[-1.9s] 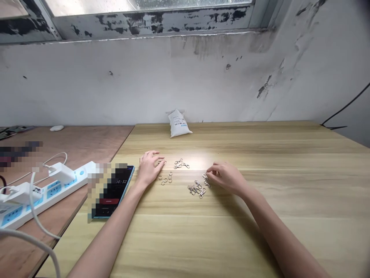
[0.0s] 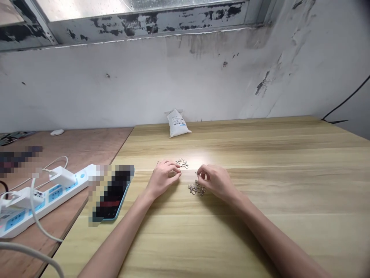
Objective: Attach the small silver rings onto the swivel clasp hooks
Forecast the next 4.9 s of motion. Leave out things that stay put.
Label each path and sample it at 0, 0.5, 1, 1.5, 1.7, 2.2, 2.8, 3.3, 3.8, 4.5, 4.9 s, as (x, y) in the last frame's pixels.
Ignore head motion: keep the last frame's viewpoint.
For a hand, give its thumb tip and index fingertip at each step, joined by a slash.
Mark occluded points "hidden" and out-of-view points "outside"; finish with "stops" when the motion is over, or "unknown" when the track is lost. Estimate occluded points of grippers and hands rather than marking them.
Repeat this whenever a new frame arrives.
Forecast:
silver swivel clasp hook: (197, 175) (191, 176) (190, 178) (189, 177) (188, 178) (188, 176) (187, 178) (188, 178) (186, 178) (189, 174) (189, 165)
left hand: (181, 173)/(180, 176) (183, 174)/(186, 173) (179, 172)/(182, 173) (180, 175)/(181, 176) (181, 175)/(182, 176) (183, 177)/(182, 179) (185, 179)/(184, 180) (188, 179)/(188, 179) (188, 182)/(190, 178) (180, 175)/(181, 172) (170, 177)/(171, 178)
right hand: (201, 176)/(199, 176) (194, 179)/(194, 180) (192, 178)/(192, 180) (190, 177)/(189, 180) (191, 177)/(189, 177) (192, 176)/(190, 176) (189, 179)/(187, 173) (187, 181)/(180, 178) (189, 180)/(185, 184) (189, 175)/(191, 182) (194, 170)/(195, 174)

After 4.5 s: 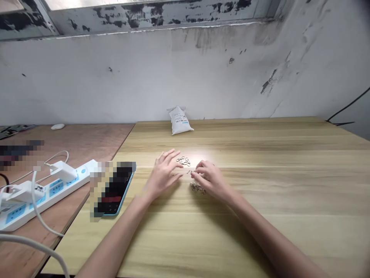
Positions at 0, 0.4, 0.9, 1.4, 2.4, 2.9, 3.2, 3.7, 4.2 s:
silver swivel clasp hook: (191, 172) (191, 163) (191, 163) (191, 163) hidden hidden hidden hidden hidden
silver swivel clasp hook: hidden hidden (199, 184) (198, 183) (186, 178) stops
small silver ring: hidden (173, 177) (173, 175) (173, 178) (180, 174) (184, 178) (185, 177) (185, 178) (187, 180)
left hand: (182, 173)/(183, 169) (172, 174)/(172, 175) (173, 173)/(173, 177) (173, 177)/(174, 179) (179, 175)/(181, 177) (185, 180)/(184, 180) (185, 180)/(184, 179) (186, 179)/(183, 179) (187, 182)/(186, 181)
right hand: (191, 172)/(193, 180) (197, 168)/(197, 172) (203, 182)/(202, 185) (203, 183)/(203, 185) (192, 180)/(189, 181) (193, 179)/(191, 182) (194, 177)/(192, 181) (195, 179)/(192, 180) (192, 180)/(187, 181)

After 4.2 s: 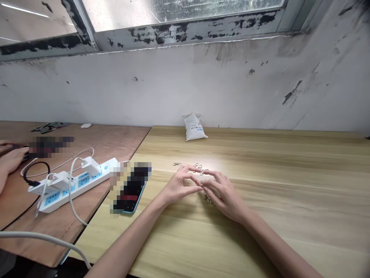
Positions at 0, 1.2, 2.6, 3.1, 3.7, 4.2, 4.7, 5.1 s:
silver swivel clasp hook: hidden hidden (221, 191) (219, 191) (215, 186) (207, 184) (202, 186) (200, 186)
small silver ring: hidden hidden (180, 185) (180, 185) (186, 185) (190, 181) (193, 182) (193, 182)
left hand: (202, 189)/(201, 188) (204, 184)/(202, 184) (178, 178)/(176, 178) (182, 184)/(181, 184) (186, 186)/(185, 188) (190, 182)/(192, 183) stops
right hand: (206, 188)/(201, 188) (203, 187)/(197, 188) (222, 178)/(225, 185) (226, 191)/(226, 194) (222, 187)/(223, 192) (212, 187)/(211, 190) (206, 189)/(207, 192) (205, 187)/(205, 191)

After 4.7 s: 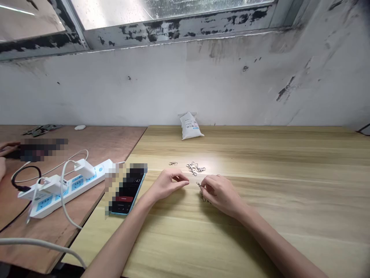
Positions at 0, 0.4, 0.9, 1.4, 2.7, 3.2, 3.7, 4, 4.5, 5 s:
small silver ring: (188, 181) (189, 181) (192, 184) (194, 185) (194, 183) (200, 185) hidden hidden hidden hidden
silver swivel clasp hook: hidden hidden hidden hidden hidden hidden (216, 197) (214, 196) (210, 191) (199, 183)
small silver ring: (179, 182) (179, 182) (179, 182) (179, 182) (179, 182) (179, 182) (183, 180) (185, 179) (188, 181) (191, 182)
left hand: (190, 183)/(189, 186) (189, 182)/(190, 184) (191, 185)/(192, 186) (195, 186)/(194, 187) (194, 184)/(193, 185) (187, 185)/(189, 178) (182, 181)/(183, 182) (184, 181)/(186, 181) (187, 181)/(184, 184) (189, 181)/(188, 183)
right hand: (203, 187)/(204, 191) (201, 186)/(202, 190) (202, 187)/(201, 189) (194, 191)/(192, 181) (200, 185)/(197, 187) (202, 183)/(205, 191) (219, 188)/(217, 190) (221, 199)/(221, 203) (218, 191)/(218, 194) (204, 183)/(203, 184)

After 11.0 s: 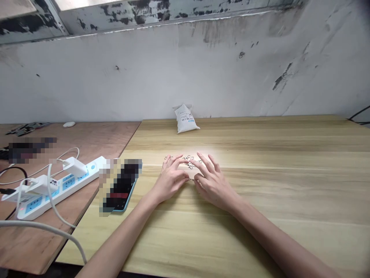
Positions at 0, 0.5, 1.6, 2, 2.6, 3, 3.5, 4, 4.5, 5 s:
left hand: (188, 178)/(189, 181) (189, 179)/(189, 181) (187, 173)/(190, 175) (189, 174)/(189, 175) (189, 177)/(189, 178) (189, 179)/(189, 179) (186, 181)/(187, 183) (186, 181)/(188, 183) (187, 179)/(185, 179) (165, 175)/(165, 176)
right hand: (196, 179)/(197, 182) (197, 180)/(194, 182) (194, 178)/(190, 177) (196, 174)/(197, 176) (195, 177)/(197, 178) (194, 178)/(196, 180) (194, 181)/(196, 183) (195, 178)/(197, 181) (197, 176)/(195, 178) (199, 183)/(202, 186)

